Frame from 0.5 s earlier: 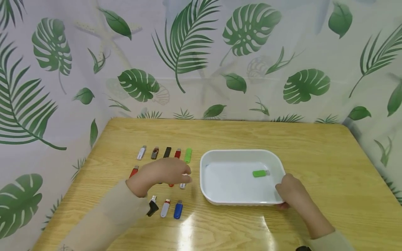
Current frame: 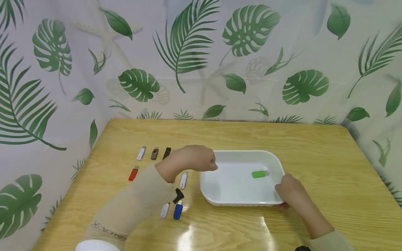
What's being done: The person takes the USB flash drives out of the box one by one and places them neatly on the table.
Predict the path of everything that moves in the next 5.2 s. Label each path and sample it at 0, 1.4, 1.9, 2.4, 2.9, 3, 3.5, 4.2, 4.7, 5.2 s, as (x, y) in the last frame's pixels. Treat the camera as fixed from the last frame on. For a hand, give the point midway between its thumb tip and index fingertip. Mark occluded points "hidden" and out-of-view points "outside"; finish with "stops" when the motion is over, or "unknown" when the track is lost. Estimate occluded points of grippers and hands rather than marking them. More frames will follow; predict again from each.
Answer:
green USB flash drive: (260, 174) (260, 174) (260, 174) (252, 174) (245, 174) (243, 175) (236, 174) (226, 176) (202, 186) (174, 193)
left hand: (217, 165) (271, 161) (262, 168) (261, 169) (254, 168) (252, 168) (245, 168) (232, 172) (205, 186) (180, 193)

